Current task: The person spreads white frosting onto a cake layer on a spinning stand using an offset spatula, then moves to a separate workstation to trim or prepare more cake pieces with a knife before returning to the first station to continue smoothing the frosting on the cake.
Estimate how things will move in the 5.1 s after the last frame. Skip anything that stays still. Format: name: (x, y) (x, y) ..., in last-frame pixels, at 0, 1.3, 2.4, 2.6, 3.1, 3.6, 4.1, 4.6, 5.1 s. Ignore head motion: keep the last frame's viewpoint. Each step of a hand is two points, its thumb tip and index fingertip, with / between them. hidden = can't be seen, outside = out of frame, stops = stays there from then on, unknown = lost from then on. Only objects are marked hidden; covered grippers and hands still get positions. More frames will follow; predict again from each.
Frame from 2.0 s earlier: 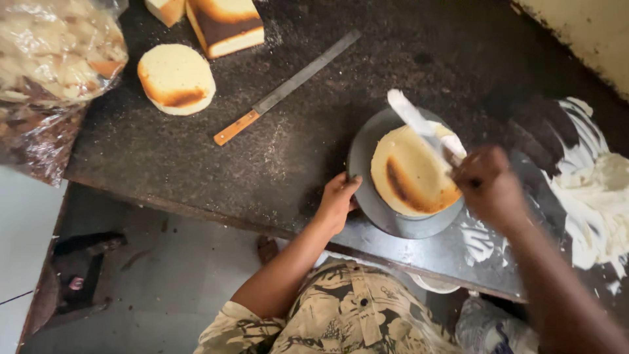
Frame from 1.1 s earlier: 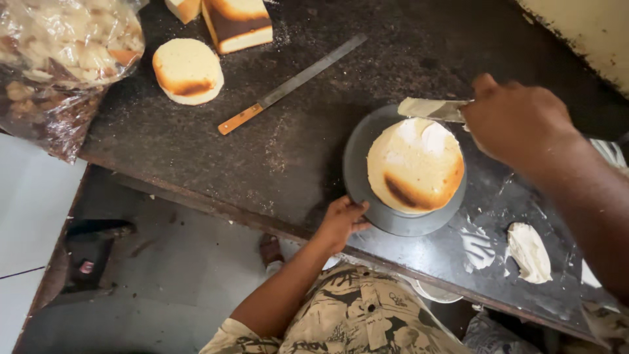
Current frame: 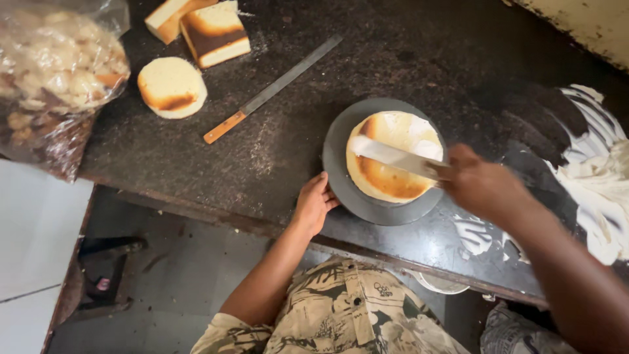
metal icing spatula with black handle: (413, 163) (358, 127) (450, 72) (442, 133) (422, 209) (312, 175) (127, 190) outside outside
left hand: (324, 175)/(334, 174) (333, 188)/(342, 193) (330, 183)/(330, 177) (326, 176)/(329, 173) (315, 180)/(317, 181) (342, 249)/(334, 233) (171, 270)/(165, 256) outside outside
right hand: (443, 184)/(440, 173) (403, 130)/(394, 126) (496, 95)/(498, 86) (463, 180)/(483, 161) (438, 244)/(422, 229) (325, 210)/(350, 158) (253, 209)/(263, 186) (116, 292)/(96, 293) outside

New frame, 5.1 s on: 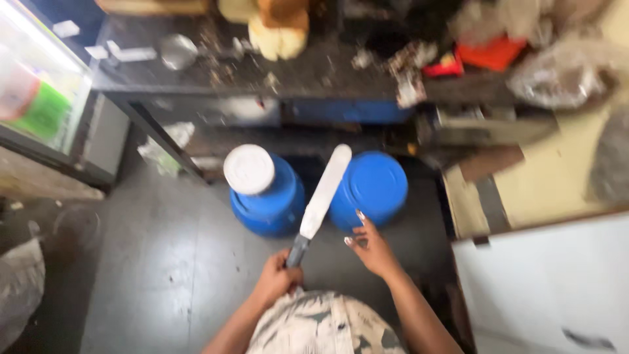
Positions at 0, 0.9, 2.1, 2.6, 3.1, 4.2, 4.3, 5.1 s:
metal icing spatula with black handle: (317, 208) (384, 119) (428, 69) (428, 59) (432, 58) (417, 77) (415, 80) (405, 90)
patterned wiping rag: (410, 67) (410, 67) (425, 72) (425, 68) (425, 66) (423, 65) (421, 67) (433, 62)
left hand: (302, 269)/(299, 264) (364, 164)/(366, 158) (417, 101)/(405, 100) (419, 92)/(406, 94) (415, 98)/(405, 98) (410, 103)/(402, 98) (411, 107)/(403, 106) (388, 127)/(380, 125)
right hand: (347, 241)/(359, 211) (430, 70)/(431, 69) (419, 91)/(419, 81) (417, 64)/(416, 64) (417, 67)/(420, 61) (427, 74)/(429, 73) (416, 81)/(417, 79) (424, 62)/(425, 68)

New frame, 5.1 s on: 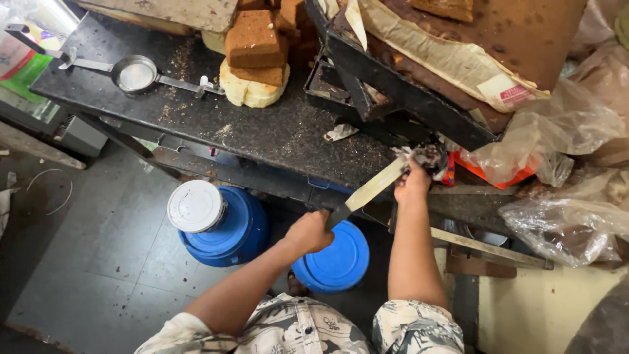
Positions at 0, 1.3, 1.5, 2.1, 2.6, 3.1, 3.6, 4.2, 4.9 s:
metal icing spatula with black handle: (364, 195) (386, 170) (384, 170) (360, 186) (309, 213) (248, 227) outside outside outside
patterned wiping rag: (423, 157) (402, 163) (403, 164) (402, 159) (413, 158) (413, 158) hidden hidden hidden
left hand: (328, 233)/(323, 225) (362, 208)/(357, 200) (360, 209)/(357, 201) (329, 221)/(327, 209) (276, 256)/(275, 241) (236, 295)/(228, 284) outside outside outside
right hand: (411, 155)/(411, 162) (379, 173)/(379, 171) (377, 172)/(380, 170) (375, 168)/(379, 167) (402, 152)/(398, 159) (237, 263)/(230, 256) (125, 169)/(127, 176) outside outside

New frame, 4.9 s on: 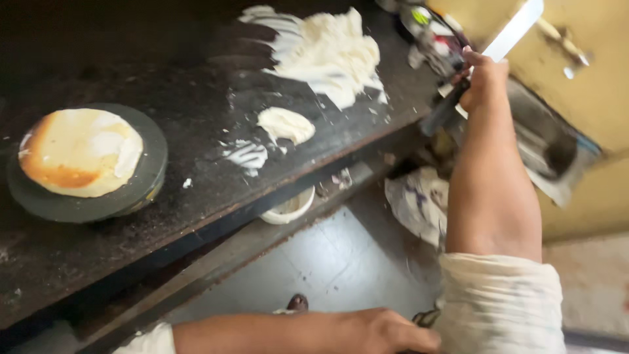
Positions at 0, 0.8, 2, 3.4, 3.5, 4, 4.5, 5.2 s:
metal icing spatula with black handle: (486, 59) (2, 87) outside (309, 128) (323, 117) (291, 148) (285, 142) (280, 173)
left hand: outside (91, 145)/(83, 120) (42, 58)/(37, 55) (236, 204)/(227, 198) (172, 203)/(166, 204) (82, 219)/(79, 227) (75, 213)/(74, 216) (83, 222)/(80, 235)
right hand: (459, 56)/(475, 51) (314, 228)/(316, 211) (225, 218)/(193, 176) (325, 134)/(308, 125) (345, 130)/(322, 121) (299, 155)/(298, 149) (300, 157)/(289, 148) (283, 176)/(283, 160)

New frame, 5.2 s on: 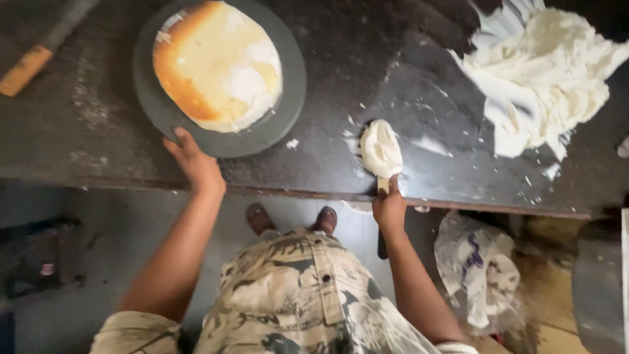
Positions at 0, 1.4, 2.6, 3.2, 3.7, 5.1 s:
metal icing spatula with black handle: (382, 182) (430, 194) (278, 131) (276, 134) (284, 125) (275, 158)
round gray cake turntable: (219, 77) (222, 118) (157, 139) (195, 124) (194, 123) (204, 123)
round layered sponge cake: (217, 67) (220, 113) (136, 134) (185, 117) (182, 115) (194, 116)
left hand: (179, 132)/(170, 132) (181, 173)/(175, 168) (215, 173)/(131, 138) (168, 158)/(167, 150) (141, 143)/(135, 135) (158, 159)/(144, 141)
right hand: (383, 188)/(395, 171) (426, 211)/(435, 196) (303, 159)/(310, 144) (298, 165)/(298, 153) (307, 155)/(309, 150) (300, 186)/(306, 172)

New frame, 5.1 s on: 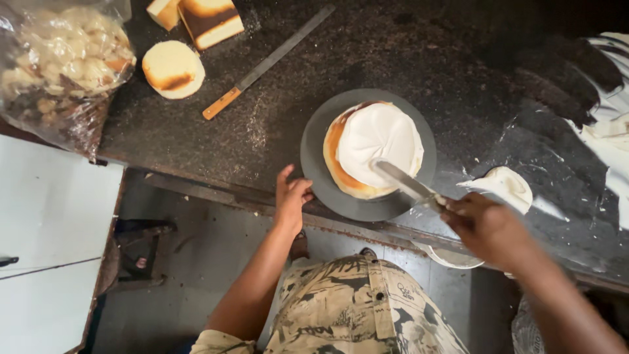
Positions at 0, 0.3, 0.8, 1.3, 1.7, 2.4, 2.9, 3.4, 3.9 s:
metal icing spatula with black handle: (421, 193) (414, 198) (425, 185) (440, 180) (413, 198) (433, 181) (444, 183) (419, 186) (409, 184)
left hand: (307, 181)/(292, 166) (312, 184)/(294, 164) (316, 192)/(312, 179) (320, 193)/(308, 178) (315, 182)/(316, 176) (329, 103)/(326, 116) (340, 99)/(337, 108) (352, 228)/(348, 224) (315, 185)/(312, 189)
right hand: (446, 220)/(448, 209) (434, 222)/(437, 211) (442, 218)/(440, 211) (450, 204)/(454, 194) (433, 224)/(435, 213) (445, 210)/(446, 203) (455, 208)/(462, 196) (436, 219)/(440, 204) (431, 213)/(433, 202)

